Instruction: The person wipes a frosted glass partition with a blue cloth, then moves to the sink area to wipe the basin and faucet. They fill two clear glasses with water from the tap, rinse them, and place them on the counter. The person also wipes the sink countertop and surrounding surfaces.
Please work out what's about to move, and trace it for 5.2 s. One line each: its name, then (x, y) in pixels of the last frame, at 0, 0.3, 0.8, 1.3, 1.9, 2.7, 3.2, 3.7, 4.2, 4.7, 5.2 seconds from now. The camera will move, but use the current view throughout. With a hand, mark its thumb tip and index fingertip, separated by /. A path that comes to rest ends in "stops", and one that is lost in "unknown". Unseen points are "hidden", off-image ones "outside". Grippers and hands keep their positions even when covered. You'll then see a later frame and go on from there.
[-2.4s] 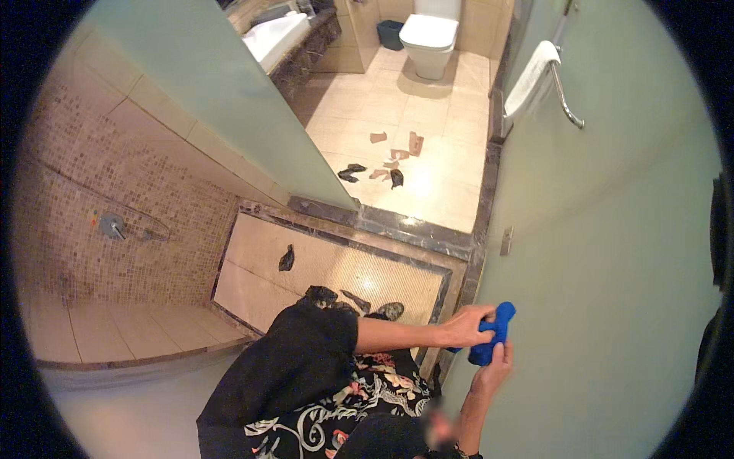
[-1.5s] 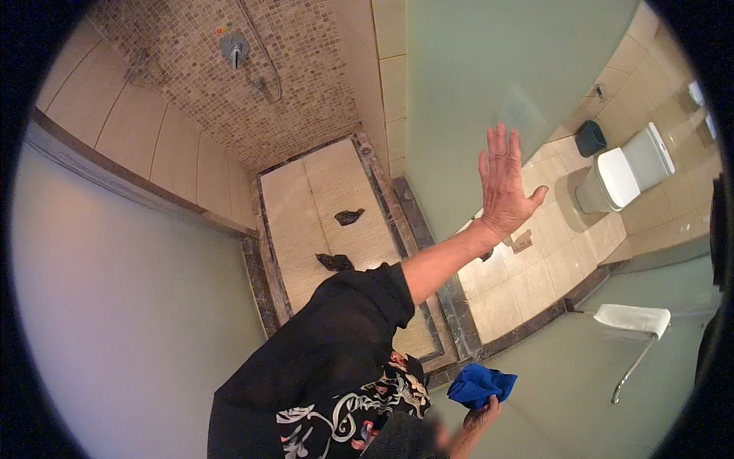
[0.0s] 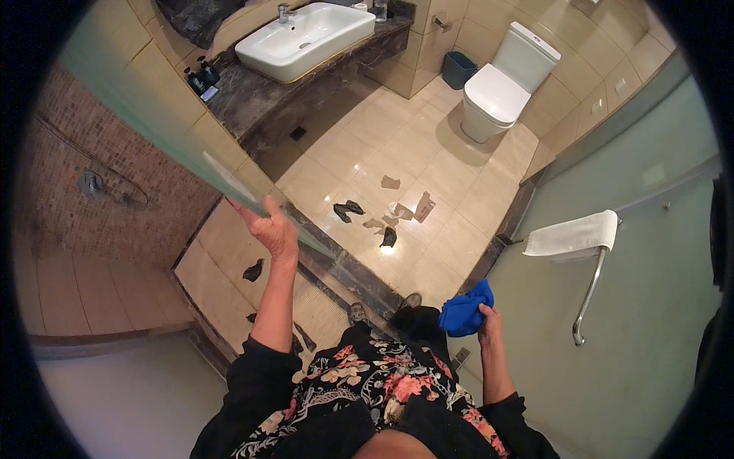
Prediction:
blue cloth: (464, 310) (477, 268) (495, 222) (506, 220) (488, 187) (472, 113) (476, 100) (453, 84) (428, 51) (401, 41) (388, 38)
frosted glass door with pull sticker: (195, 143) (193, 169) (159, 178) (221, 211) (222, 187) (226, 182) stops
left hand: (266, 193)/(232, 189) (249, 203)/(232, 202) (235, 228)/(228, 237) (213, 257)/(204, 261) (218, 268)/(217, 284) (395, 78)/(395, 83) outside outside outside (324, 47)/(318, 48) (324, 48)/(320, 50)
right hand: (480, 304)/(478, 296) (492, 261)/(488, 254) (505, 213)/(499, 207) (515, 209)/(509, 206) (496, 176)/(488, 176) (478, 104)/(471, 105) (481, 91)/(475, 92) (457, 75)/(453, 78) (431, 42)/(428, 45) (401, 33)/(401, 36) (387, 33)/(387, 35)

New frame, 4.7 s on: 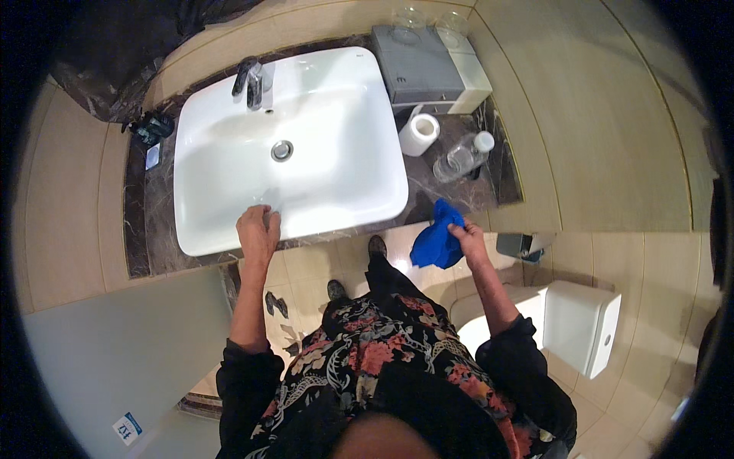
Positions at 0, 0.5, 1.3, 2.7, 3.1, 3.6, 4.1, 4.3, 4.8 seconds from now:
blue cloth: (437, 239) (425, 214) (348, 202) (236, 86) (242, 171) (317, 56) (355, 54) (367, 61) (377, 94)
left hand: (274, 215)/(267, 208) (276, 214)/(271, 209) (250, 219)/(247, 208) (206, 223)/(189, 219) (210, 225)/(190, 219) (200, 229)/(180, 221) stops
right hand: (451, 225)/(449, 223) (432, 205)/(435, 201) (358, 226)/(348, 204) (235, 100)/(233, 89) (257, 161)/(253, 152) (321, 71)/(325, 52) (340, 73)/(338, 55) (350, 83)/(355, 58) (377, 126)/(366, 100)

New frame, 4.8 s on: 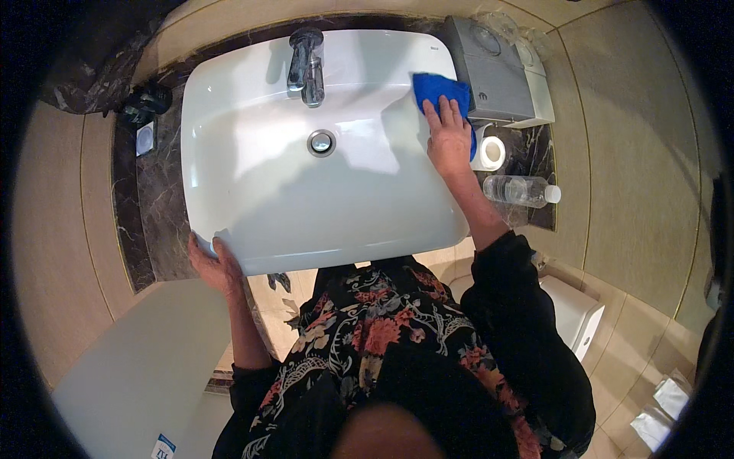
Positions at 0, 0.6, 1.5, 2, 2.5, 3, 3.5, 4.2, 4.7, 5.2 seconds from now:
blue cloth: (443, 100) (473, 217) (480, 211) stops
clear drinking glass: (491, 31) (491, 31) (491, 31) (484, 30) (504, 31) (386, 153) (331, 187) (323, 141) (328, 125) (332, 126)
chrome faucet lever: (300, 55) (300, 55) (300, 55) (300, 55) (300, 55) (300, 55) (300, 55) (300, 55) (316, 57) (327, 52)
left hand: (215, 241)/(189, 235) (211, 240)/(187, 234) (210, 240)/(187, 235) (209, 247)/(187, 241) (210, 245)/(189, 239) (250, 235)/(217, 217) (346, 214)/(300, 164) (340, 165)/(296, 132) (345, 149)/(302, 115) (345, 150)/(305, 115)
right hand: (434, 132)/(427, 102) (468, 251)/(475, 221) (509, 43)/(538, 29) (470, 25)/(493, 6) (515, 12)/(518, 13) (416, 126)/(376, 136) (355, 163)/(321, 177) (308, 90)/(324, 31) (306, 84)/(304, 40) (329, 94)/(328, 60)

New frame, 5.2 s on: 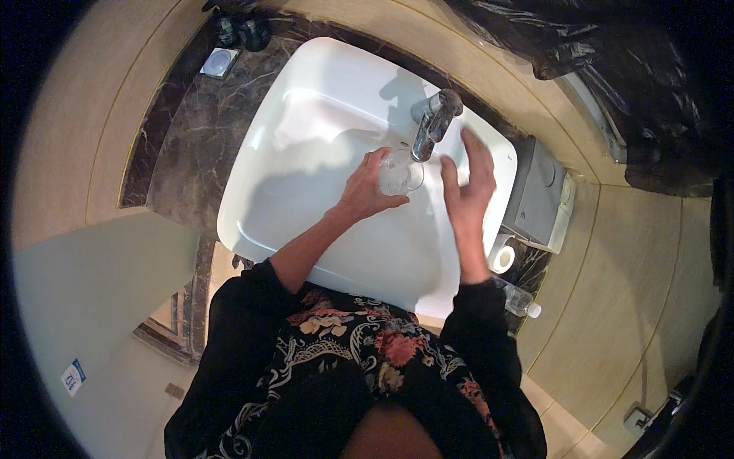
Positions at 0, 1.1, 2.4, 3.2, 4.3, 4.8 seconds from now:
clear drinking glass: (400, 172) (389, 192) (381, 182) (386, 186) (371, 193) (384, 198)
left hand: (403, 200)/(387, 150) (382, 170)/(387, 175) (378, 170)/(374, 157) (382, 161)/(384, 166) (370, 175)/(382, 177) (379, 151)/(394, 168)
right hand: (436, 159)/(455, 134) (381, 216)/(375, 203) (378, 184)/(379, 188) (389, 176)/(396, 175) (361, 218)/(382, 162) (391, 189)/(399, 168)

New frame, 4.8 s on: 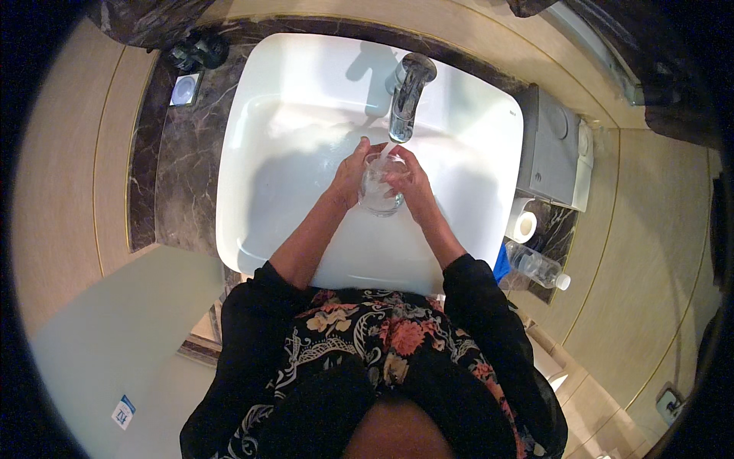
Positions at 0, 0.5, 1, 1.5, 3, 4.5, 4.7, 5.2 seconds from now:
clear drinking glass: (382, 184) (374, 176) (381, 184) (377, 196) (338, 223) (349, 184) (366, 199) (415, 206)
clear drinking glass: hidden hidden hidden hidden (591, 139) (532, 178) (491, 192) (471, 209)
left hand: (365, 136)/(387, 149) (355, 139)/(379, 153) (366, 157)/(366, 153) (361, 174)/(369, 185) (332, 246)/(312, 190) (350, 204)/(332, 149) (365, 222)/(352, 165) (420, 218)/(399, 169)
right hand: (384, 175)/(392, 148) (395, 140)/(367, 149) (403, 154)/(369, 167) (392, 167)/(384, 179) (594, 147)/(601, 138) (565, 180)/(550, 161) (523, 196)/(503, 178) (503, 217)/(484, 195)

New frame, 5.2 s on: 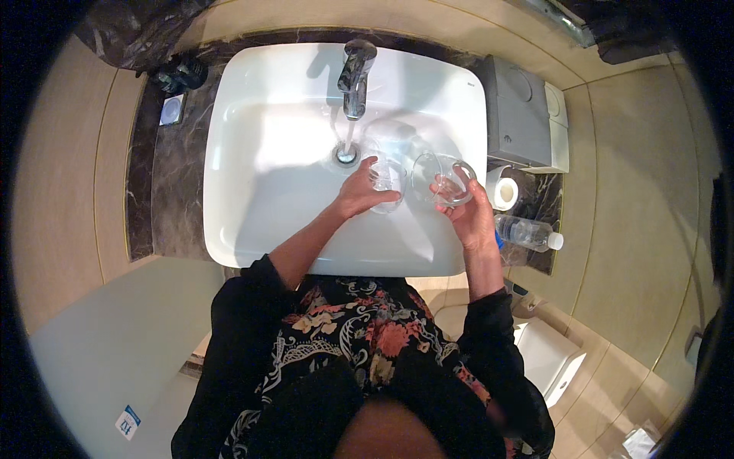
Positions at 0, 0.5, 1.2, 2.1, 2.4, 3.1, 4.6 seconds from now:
clear drinking glass: (385, 184) (400, 150) (387, 146) stops
clear drinking glass: (443, 180) (450, 196) (405, 197) (347, 152) (332, 144) (338, 160) (336, 153)
left hand: (396, 199)/(373, 158) (406, 174)/(381, 128) (371, 215)/(355, 169) (352, 176)/(330, 133) (344, 166)/(322, 126) (320, 136)/(342, 148) (303, 137)/(329, 142)
right hand: (474, 179)/(455, 166) (480, 200)/(461, 186) (441, 192)/(407, 190) (340, 170)/(346, 145) (344, 151)/(339, 143) (332, 189)/(320, 169) (329, 165)/(332, 159)

